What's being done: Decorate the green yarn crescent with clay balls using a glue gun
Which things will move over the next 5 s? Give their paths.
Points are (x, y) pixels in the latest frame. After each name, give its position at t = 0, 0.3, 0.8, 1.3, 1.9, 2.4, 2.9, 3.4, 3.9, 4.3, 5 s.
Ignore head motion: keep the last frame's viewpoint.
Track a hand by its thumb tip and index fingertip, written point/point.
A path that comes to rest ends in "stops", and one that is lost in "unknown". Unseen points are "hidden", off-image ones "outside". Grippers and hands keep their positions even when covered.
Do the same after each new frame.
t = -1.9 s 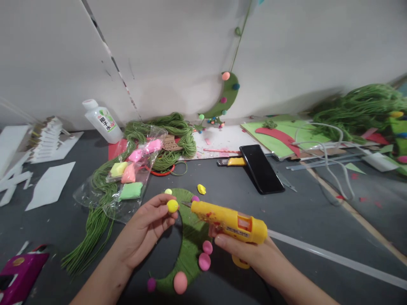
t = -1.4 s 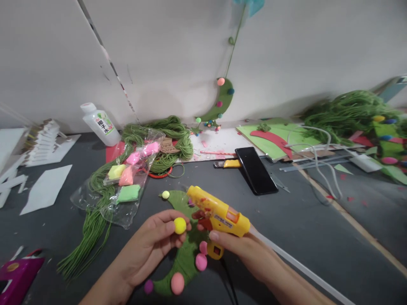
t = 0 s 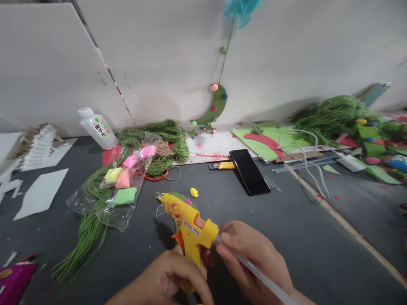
yellow hot glue gun: (191, 229) (200, 237) (220, 208) (220, 200) (219, 220) (221, 226) (220, 226) (215, 231) (235, 208) (235, 203) (234, 203)
yellow clay ball: (177, 243) (171, 229) (165, 212) (165, 212) (164, 210) (166, 209) (167, 209) (166, 208) (159, 203) (179, 229) (181, 232)
left hand: outside outside (165, 210)/(171, 208) (166, 210)/(171, 207) (163, 211)/(166, 201) (164, 208)/(166, 201) (166, 211)/(167, 204) (165, 209)/(165, 203) (160, 205)/(159, 197) (177, 232)/(185, 228) (180, 233)/(189, 231)
right hand: (215, 247)/(215, 235) (198, 270)/(182, 233) (219, 208)/(201, 211) (225, 239)/(205, 217) (207, 235)/(202, 232) (204, 234)/(203, 224) (203, 233)/(204, 234) (196, 234)/(215, 251) (215, 209)/(214, 220) (218, 201)/(215, 212) (216, 203)/(214, 212)

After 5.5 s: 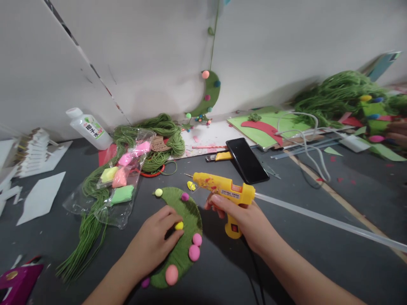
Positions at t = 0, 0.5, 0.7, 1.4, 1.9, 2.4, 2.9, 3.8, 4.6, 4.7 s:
yellow hot glue gun: (230, 193) (229, 193) (229, 193) (229, 193) (229, 194) (227, 193) (228, 191) (233, 184) (226, 179) (228, 176)
left hand: (181, 229)/(187, 225) (181, 228)/(187, 224) (181, 229)/(187, 223) (180, 229)/(187, 225) (176, 231)/(185, 221) (180, 227)/(185, 226) (182, 227)/(186, 223) (176, 225)/(177, 223) (182, 237)/(185, 231) (182, 237)/(184, 229)
right hand: (212, 194)/(210, 206) (211, 195)/(209, 207) (211, 195)/(209, 206) (210, 196)/(208, 206) (211, 196)/(209, 206) (210, 196)/(209, 208) (211, 194)/(209, 205) (220, 187)/(218, 192) (215, 186)/(214, 192) (216, 182)/(214, 189)

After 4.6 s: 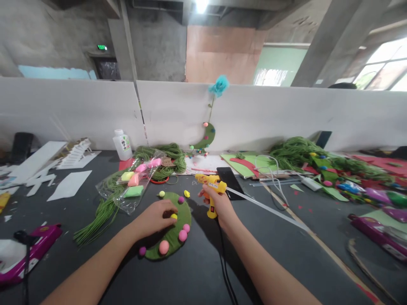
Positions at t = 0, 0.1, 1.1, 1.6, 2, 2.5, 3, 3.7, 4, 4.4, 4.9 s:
yellow hot glue gun: (212, 186) (214, 184) (215, 176) (209, 175) (209, 170) (211, 188) (231, 199) (225, 198) stops
green yarn crescent: (178, 226) (178, 226) (178, 226) (178, 226) (178, 226) (178, 226) (178, 226) (179, 222) (180, 220) (178, 216) (182, 163)
yellow clay ball: (174, 217) (175, 217) (175, 216) (175, 218) (175, 218) (175, 218) (175, 218) (175, 218) (174, 218) (170, 217) (179, 172)
pink clay ball: (182, 236) (182, 236) (182, 236) (182, 236) (182, 236) (182, 236) (182, 236) (182, 236) (183, 237) (173, 241) (187, 176)
left hand: (176, 219)/(179, 218) (177, 218)/(178, 216) (174, 215)/(179, 216) (171, 208)/(175, 208) (163, 192)/(165, 198) (162, 194)/(164, 199) (172, 207)/(170, 206) (173, 209)/(170, 207) unknown
right hand: (203, 185)/(202, 191) (204, 184)/(203, 189) (209, 181)/(208, 188) (206, 186)/(205, 190) (205, 187)/(205, 186) (209, 200)/(214, 201) (229, 205)/(232, 217) (211, 206)/(209, 212) (188, 208)/(189, 205) (191, 190)/(187, 197) (181, 150)/(182, 153)

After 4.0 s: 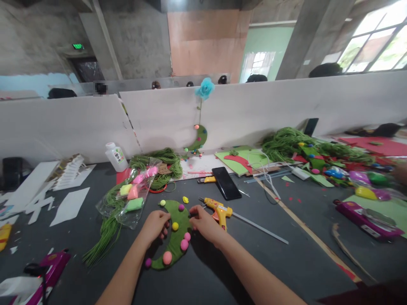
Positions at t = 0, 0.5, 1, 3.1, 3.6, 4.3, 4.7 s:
green yarn crescent: (180, 229) (178, 227) (176, 180) (166, 173) (172, 180) (168, 197) (171, 206)
yellow clay ball: (175, 226) (170, 229) (173, 188) (159, 176) (164, 181) (159, 192) (163, 201)
pink clay ball: (184, 245) (174, 253) (180, 193) (173, 182) (185, 185) (189, 192) (188, 203)
right hand: (187, 215)/(188, 212) (187, 200)/(184, 206) (172, 166)/(174, 169) (172, 186)/(178, 179) (183, 186)/(187, 183) (186, 191)/(188, 189) (183, 204)/(179, 202)

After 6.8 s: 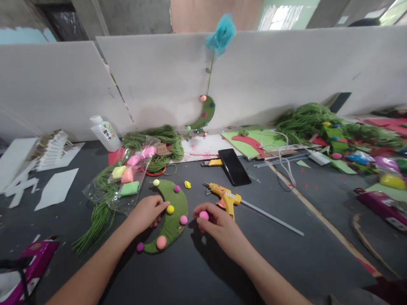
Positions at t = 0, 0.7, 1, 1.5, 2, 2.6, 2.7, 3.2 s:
pink clay ball: (203, 216) (195, 252) (196, 251) (197, 249) (221, 232) (212, 228) (211, 228) (209, 208)
left hand: (170, 203)/(160, 212) (183, 220)/(187, 225) (183, 218)/(185, 225) (182, 222)/(186, 224) (174, 222)/(177, 216) (179, 243)/(185, 230) (178, 240)/(185, 229) (177, 225)/(181, 224)
right hand: (197, 220)/(194, 215) (193, 261)/(192, 252) (194, 258)/(193, 251) (196, 254)/(196, 247) (214, 231)/(213, 228) (205, 228)/(204, 226) (204, 227)/(203, 227) (202, 206)/(201, 208)

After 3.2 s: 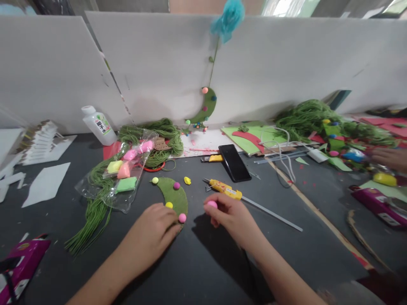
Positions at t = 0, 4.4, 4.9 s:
pink clay ball: (212, 205) (197, 173) (197, 173)
right hand: (205, 203)/(203, 205) (125, 265)/(131, 202) (138, 243)/(141, 193)

